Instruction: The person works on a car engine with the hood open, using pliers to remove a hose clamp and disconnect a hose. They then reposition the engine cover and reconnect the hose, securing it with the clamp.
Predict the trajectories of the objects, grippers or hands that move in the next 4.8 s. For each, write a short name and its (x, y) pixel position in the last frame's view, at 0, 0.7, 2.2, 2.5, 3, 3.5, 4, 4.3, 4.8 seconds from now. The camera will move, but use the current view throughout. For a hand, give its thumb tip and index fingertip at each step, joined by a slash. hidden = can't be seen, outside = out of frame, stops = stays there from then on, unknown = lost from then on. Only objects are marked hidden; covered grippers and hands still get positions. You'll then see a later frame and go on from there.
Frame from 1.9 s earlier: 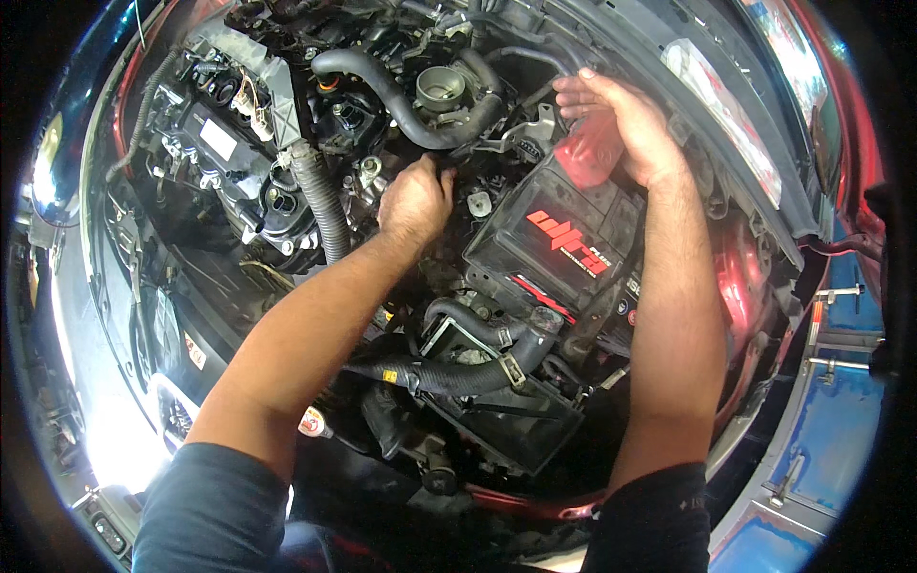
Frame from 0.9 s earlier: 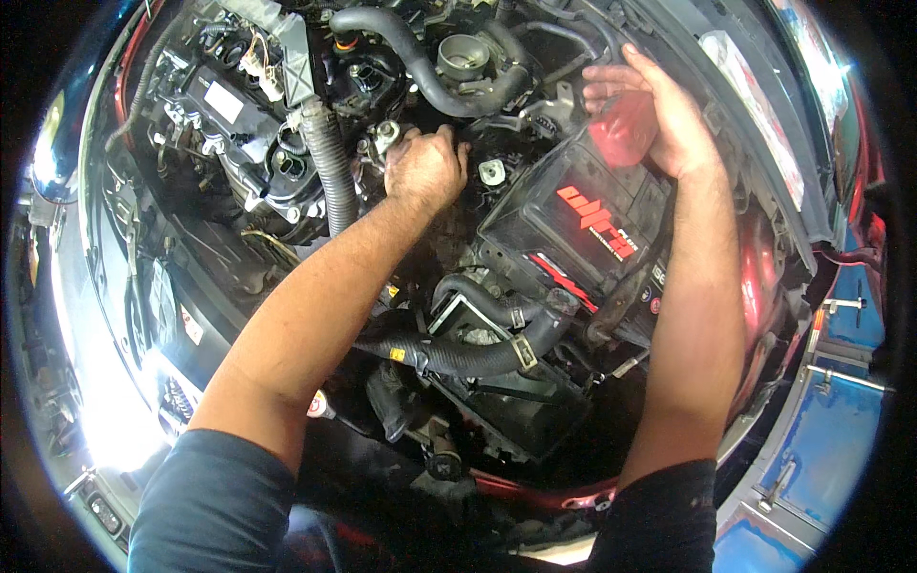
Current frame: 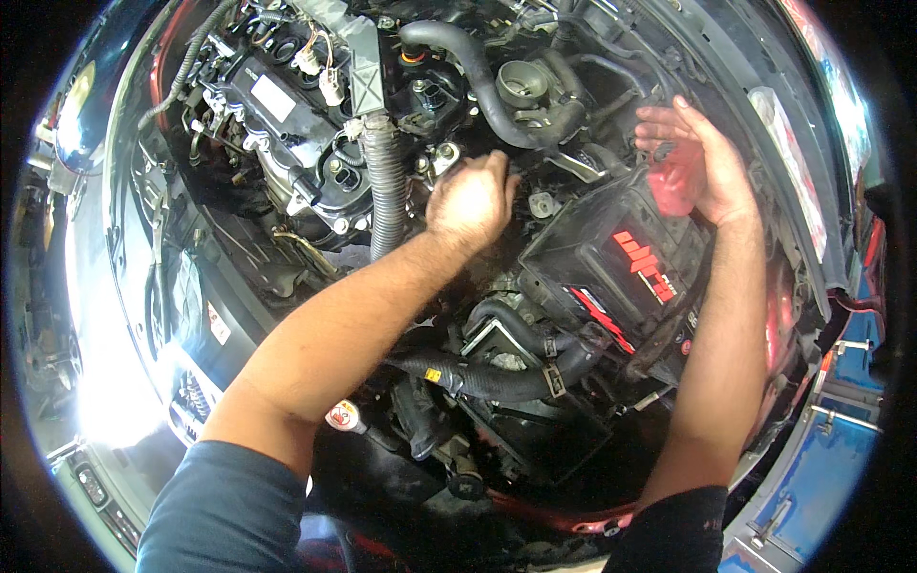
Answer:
black sleeved cable: (521, 160) (503, 150) (478, 180) (478, 180) (478, 180) (478, 180) (509, 166) (514, 172) (515, 197)
left hand: (515, 179)/(497, 171) (471, 176)/(479, 152) (481, 243)/(470, 222) (511, 231)/(479, 195) (506, 257)/(488, 212) (517, 208)/(519, 183) (497, 188)/(479, 177) (497, 197)/(479, 185) (503, 225)/(484, 212)
right hand: (677, 96)/(643, 115) (671, 92)/(636, 108) (669, 95)/(637, 105) (671, 97)/(639, 110) (670, 91)/(636, 112) (667, 142)/(644, 132) (666, 131)/(641, 113) (682, 93)/(653, 98) (679, 92)/(644, 106)

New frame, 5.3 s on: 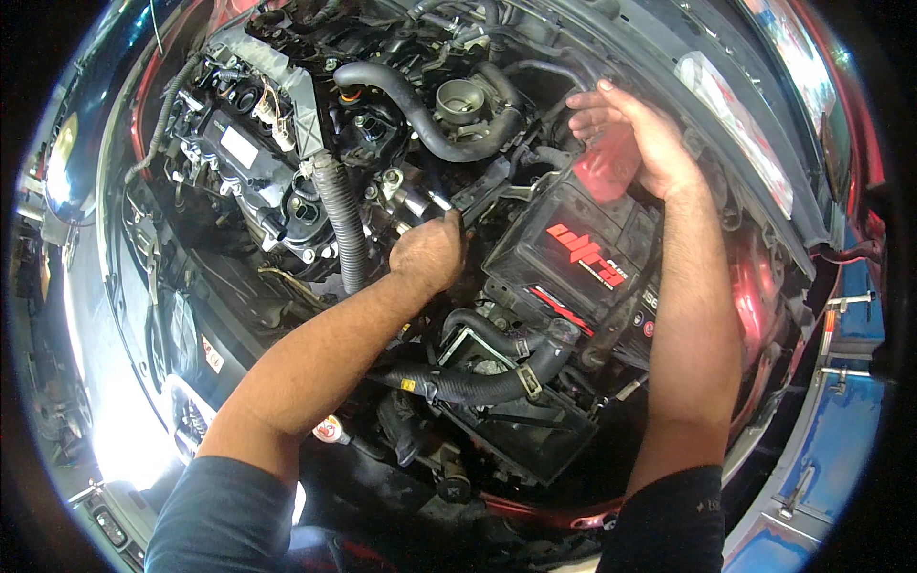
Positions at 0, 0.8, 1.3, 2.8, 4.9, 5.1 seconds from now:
metal tool tray: (186, 415) (186, 415) (186, 415) (186, 415) (186, 415) (229, 465)
black sleeved cable: (473, 212) (473, 205) (474, 204) (473, 206) (436, 245) (436, 245)
left hand: (465, 238)/(446, 228) (465, 235)/(445, 228) (465, 232)/(445, 226) (470, 234)/(453, 226) (155, 403)/(158, 388) (180, 427)/(180, 413)
right hand: (602, 81)/(573, 105) (601, 84)/(572, 106) (601, 84)/(572, 108) (598, 99)/(572, 101) (605, 103)/(603, 106) (531, 391)/(559, 321)

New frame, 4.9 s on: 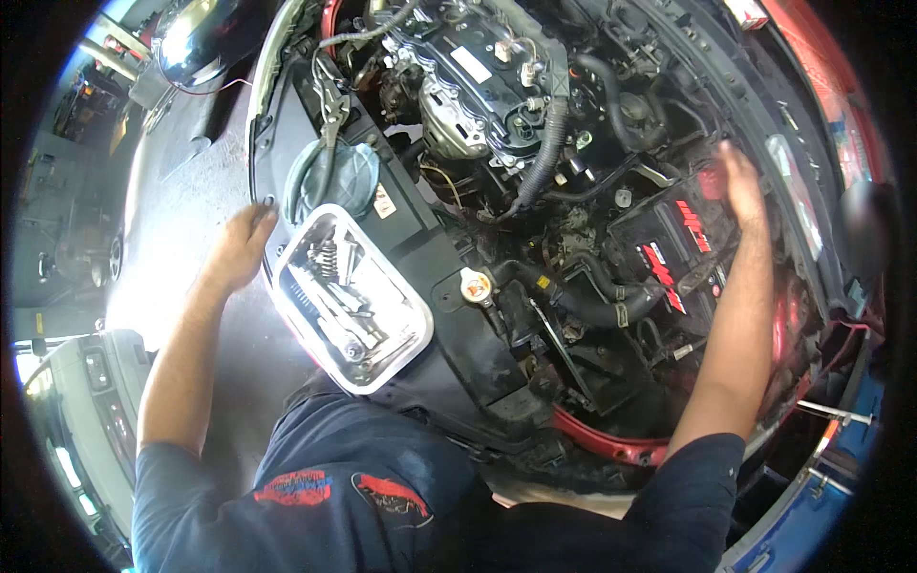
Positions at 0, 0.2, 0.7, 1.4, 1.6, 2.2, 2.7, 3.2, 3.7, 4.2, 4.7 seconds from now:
metal tool tray: (351, 298) (360, 289) (366, 284) (397, 431) (463, 429) (761, 362) (764, 350) stops
black sleeved cable: (585, 195) (585, 195) (585, 195) (585, 195) (585, 195) (585, 195) (585, 195) (585, 195) (588, 195) (586, 197) (604, 183)
left hand: (292, 218)/(293, 211) (284, 261)/(285, 251) (316, 226)/(318, 221) (373, 345)/(387, 331) (365, 299)/(393, 297) (336, 264)/(339, 252) (334, 268)/(334, 255) (402, 167)/(407, 161) (614, 113)/(618, 100) (618, 100)/(614, 100) (619, 98)/(614, 97)
right hand: (720, 143)/(717, 146) (664, 268)/(678, 243) (389, 354)/(416, 357) (398, 489)/(398, 477) (454, 504)/(445, 497) (732, 384)/(728, 370) (687, 375)/(673, 362) (515, 331)/(516, 326) (605, 185)/(622, 197) (620, 167)/(629, 172) (595, 176)/(622, 177)

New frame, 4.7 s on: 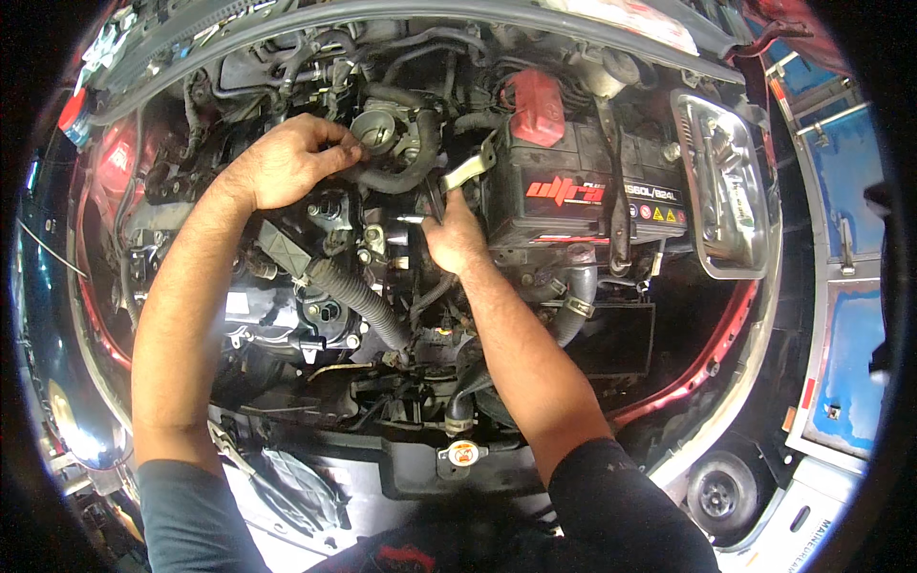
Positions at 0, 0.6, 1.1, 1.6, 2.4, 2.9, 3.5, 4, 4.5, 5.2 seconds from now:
thick gray wiring harness: (284, 246) (289, 233) (276, 198) (287, 178) (201, 190) (218, 187) (238, 185) (250, 183) (233, 189) (278, 170)
metal bracket with rod: hidden hidden hidden hidden (199, 419) (172, 392) (170, 350) (176, 360) (166, 359) hidden
left hand: (355, 157)/(350, 153) (273, 265)/(270, 196) (245, 242)/(241, 185) (157, 310)/(148, 314) (166, 394)/(145, 377) (124, 353)/(123, 349) (125, 355)/(122, 349) (128, 365)/(127, 361) (122, 369)/(121, 371) (204, 373)/(191, 350)
right hand: (424, 217)/(442, 183) (402, 256)/(427, 220) (369, 296)/(372, 240) (347, 274)/(381, 231) (236, 215)/(242, 172) (249, 238)/(233, 176) (247, 421)/(247, 402) (267, 441)/(244, 411) (245, 448)/(241, 426) (364, 435)/(362, 408)

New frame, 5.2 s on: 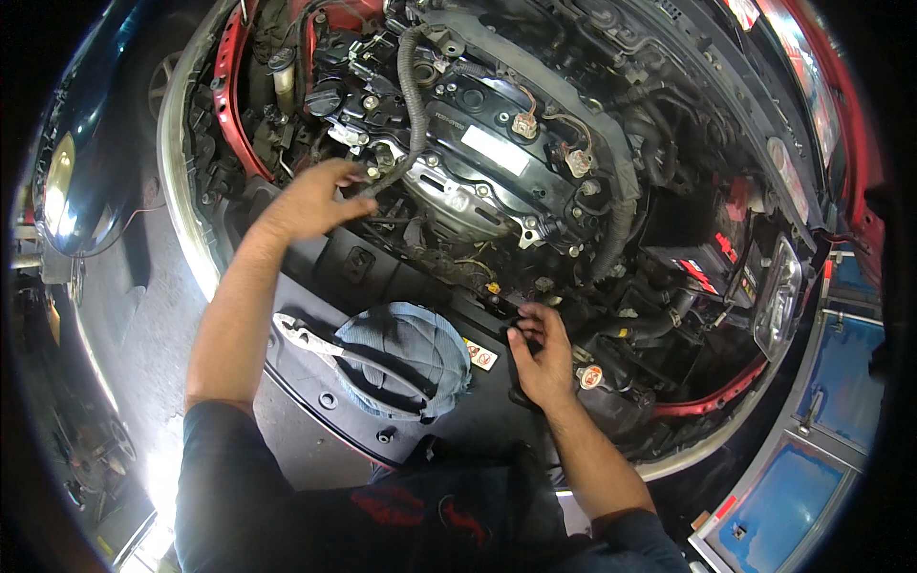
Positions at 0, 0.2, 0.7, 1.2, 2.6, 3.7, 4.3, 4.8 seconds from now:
thick gray wiring harness: (566, 95) (572, 99) (577, 113) (574, 108) (536, 45) (597, 70) (583, 62) (561, 72)
left hand: (370, 194)/(355, 164) (366, 199)/(362, 171) (345, 184)/(350, 167) (345, 193)/(341, 172) (337, 169)/(334, 147) (307, 148)/(304, 131) (287, 141)/(277, 126) (300, 136)/(290, 122)
right hand: (511, 332)/(524, 309) (538, 363)/(548, 338) (535, 385)/(545, 363) (535, 380)/(539, 368) (531, 59)/(543, 28) (648, 153)/(667, 114) (632, 133)/(649, 94) (603, 150)/(625, 106)

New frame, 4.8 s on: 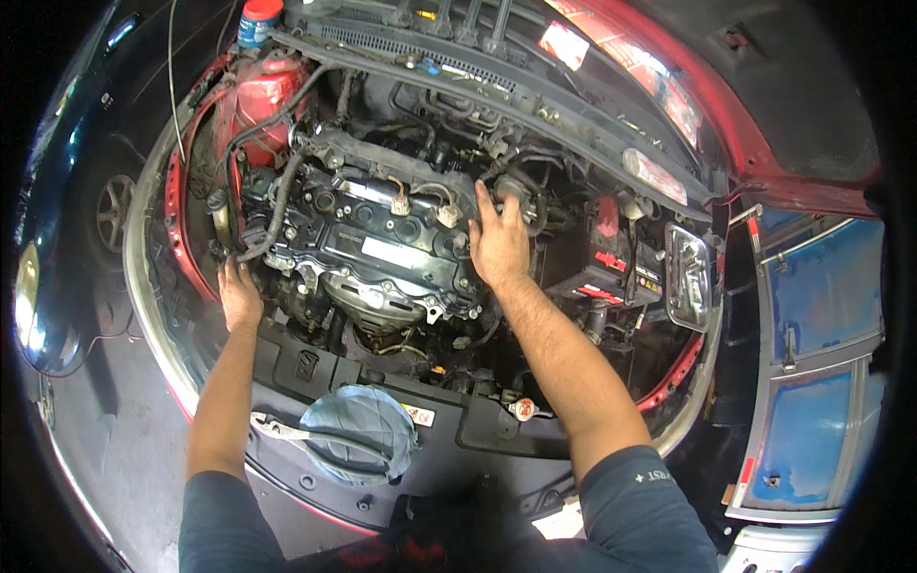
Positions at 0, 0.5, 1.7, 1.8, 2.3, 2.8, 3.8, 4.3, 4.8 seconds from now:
thick gray wiring harness: (430, 172) (438, 182) (438, 182) (438, 182) (438, 182) (436, 176) (463, 170) stops
black ignition coil: (497, 32) (497, 32) (480, 17) (464, 27) (383, 318) (393, 293) (431, 203) (448, 223) (448, 237)
left hand: (241, 265)/(231, 253) (263, 278)/(238, 252) (504, 37)/(476, 26) (499, 42)/(475, 38) (396, 336)/(370, 321) (393, 312)/(353, 285) (466, 188)/(429, 220) (463, 227)/(420, 227) (461, 240)/(429, 232)
right hand: (475, 225)/(482, 184) (502, 386)/(526, 347) (493, 461)/(504, 438) (494, 460)/(506, 437) (506, 446)/(518, 425) (467, 236)/(496, 187) (509, 221)/(516, 180) (508, 224)/(515, 183) (503, 228)/(516, 190)

